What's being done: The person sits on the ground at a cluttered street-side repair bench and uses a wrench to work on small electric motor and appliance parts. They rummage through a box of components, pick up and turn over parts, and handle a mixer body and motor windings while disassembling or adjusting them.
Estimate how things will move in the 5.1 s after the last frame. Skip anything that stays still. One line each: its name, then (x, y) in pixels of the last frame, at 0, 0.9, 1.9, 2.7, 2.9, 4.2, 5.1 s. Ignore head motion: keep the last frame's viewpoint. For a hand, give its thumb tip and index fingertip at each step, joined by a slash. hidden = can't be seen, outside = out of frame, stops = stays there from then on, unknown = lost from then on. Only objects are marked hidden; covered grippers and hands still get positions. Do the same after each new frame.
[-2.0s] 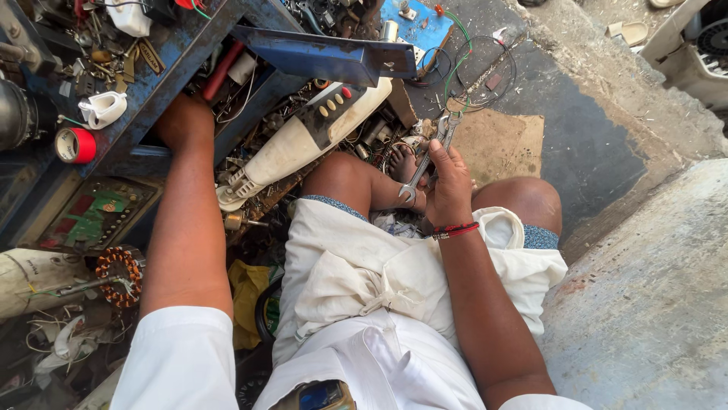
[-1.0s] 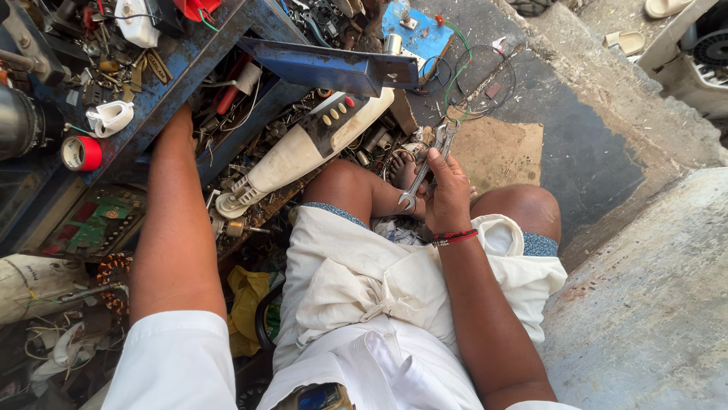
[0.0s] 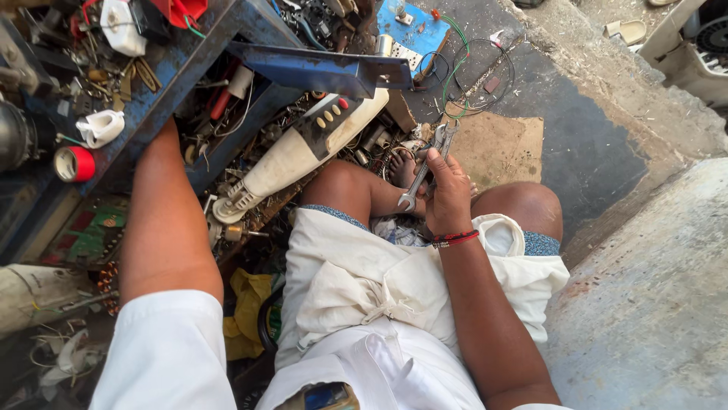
larger steel open-end wrench: (422, 173) (422, 168) (426, 167) (433, 162) (410, 168) hidden hidden
smaller steel open-end wrench: (446, 143) (444, 141) (448, 141) (449, 132) (447, 134) (432, 151) (459, 161)
left hand: (181, 90)/(164, 90) (188, 102)/(174, 97) (216, 89)/(201, 79) (319, 204)/(315, 180) (345, 210)/(343, 185) (238, 80)/(247, 83) (85, 174)/(72, 156)
right hand: (434, 152)/(425, 157) (432, 148)/(423, 152) (437, 148)/(427, 153) (443, 136)/(436, 139) (416, 145)/(411, 151) (426, 156)/(419, 157) (458, 147)/(447, 145)

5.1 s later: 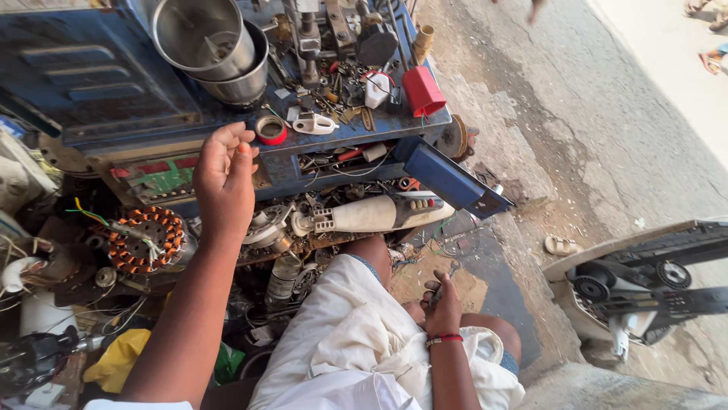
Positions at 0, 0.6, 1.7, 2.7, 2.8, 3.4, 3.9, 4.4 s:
smaller steel open-end wrench: (441, 286) (438, 285) (433, 283) (431, 277) stops
left hand: (245, 144)/(242, 126) (330, 182)/(336, 168) (325, 178)/(334, 165) (268, 94)/(261, 91) (268, 94)/(262, 89) (264, 92)/(262, 89) (266, 99)/(256, 80) (262, 92)/(254, 77)
right hand: (446, 275)/(436, 270) (442, 281)/(431, 275) (434, 278)/(424, 273) (432, 272)/(422, 268) stops

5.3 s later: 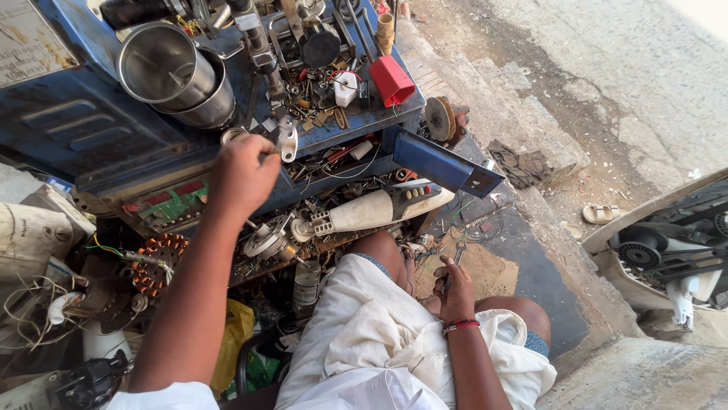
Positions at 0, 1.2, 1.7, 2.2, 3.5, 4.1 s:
larger steel open-end wrench: hidden hidden (407, 285) (433, 284) (426, 284) (404, 246)
smaller steel open-end wrench: (454, 264) (455, 266) (432, 266) (466, 276) (458, 277) (433, 240)
white plastic link piece: (288, 141) (288, 141) (288, 141) (296, 113) (334, 200) (321, 255)
left hand: (276, 157)/(271, 152) (314, 233)/(319, 229) (390, 296)/(392, 289) (318, 124)/(300, 105) (340, 205)/(332, 197) (330, 256)/(318, 252)
right hand: (451, 261)/(443, 259) (451, 262)/(443, 256) (423, 271)/(417, 271) (458, 275)/(452, 275) (449, 276)/(443, 277) (424, 243)/(419, 244)

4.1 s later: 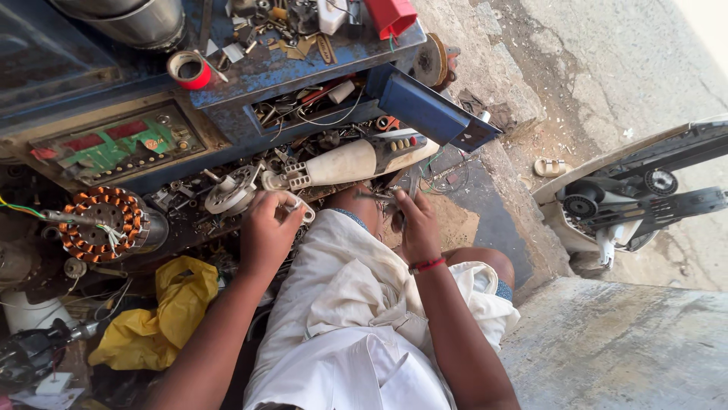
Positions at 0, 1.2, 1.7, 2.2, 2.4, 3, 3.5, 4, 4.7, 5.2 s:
larger steel open-end wrench: (381, 198) (299, 142) (275, 65) (256, 60) stops
smaller steel open-end wrench: (411, 191) (360, 119) (339, 45) (331, 44) (341, 86) (341, 198) (359, 199) (375, 208) (375, 213) (363, 226)
white plastic link piece: (300, 210) (258, 230) (251, 237) (247, 239) (234, 237) (212, 251) (205, 246) (200, 233) (179, 225) (179, 225)
left hand: (304, 208)/(290, 204) (273, 234)/(266, 231) (268, 239)/(261, 237) (267, 241)/(260, 237) (256, 239)/(247, 236) (236, 254)/(226, 251) (226, 247)/(218, 243) (218, 234)/(209, 235) (239, 238)/(220, 229) (260, 227)/(220, 194)
right hand: (401, 194)/(396, 196) (348, 132)/(344, 129) (325, 59)/(330, 57) (328, 54)/(329, 53) (347, 97)/(339, 92) (350, 204)/(339, 198) (366, 207)/(358, 197) (381, 215)/(372, 207) (380, 223)/(375, 212) (371, 235)/(359, 220)

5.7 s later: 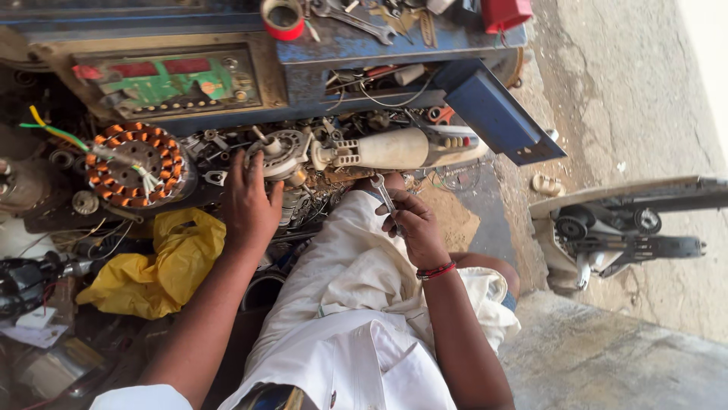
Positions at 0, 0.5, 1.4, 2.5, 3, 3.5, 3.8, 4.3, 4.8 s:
smaller steel open-end wrench: (387, 199) (362, 173) (372, 195) (338, 168) (330, 164) (325, 185) (319, 196) hidden hidden
left hand: (282, 185)/(258, 152) (284, 184)/(268, 155) (281, 180)/(264, 148) (281, 183)/(266, 151) (277, 177)/(261, 152) (275, 178)/(259, 152) (275, 180)/(259, 153) (282, 183)/(262, 152) (268, 215)/(249, 198)
right hand: (395, 214)/(385, 194) (378, 190)/(363, 172) (381, 209)/(372, 195) (336, 197)/(341, 155) (331, 200)/(330, 162) (329, 195)/(328, 178) (320, 184)/(317, 167) (392, 179)/(393, 163) (473, 206)/(477, 189)

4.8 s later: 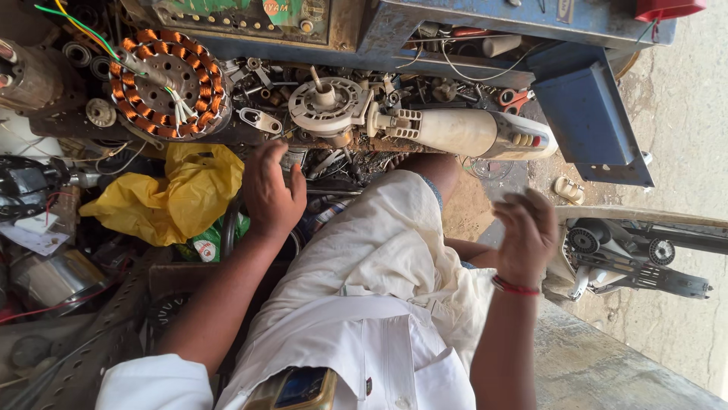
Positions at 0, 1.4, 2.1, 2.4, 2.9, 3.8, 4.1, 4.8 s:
left hand: (298, 165)/(282, 144) (283, 237)/(275, 240) (275, 235)/(264, 239) (277, 233)/(266, 238) (279, 222)/(268, 217) (254, 291)/(215, 304) (256, 291)/(214, 303) (256, 283)/(213, 298)
right hand: (518, 207)/(527, 190) (517, 223)/(504, 210) (479, 204)/(460, 199) (437, 185)/(420, 188) (396, 175)/(377, 181) (396, 177)/(379, 188) (380, 198)/(365, 209) (364, 190)/(345, 196)

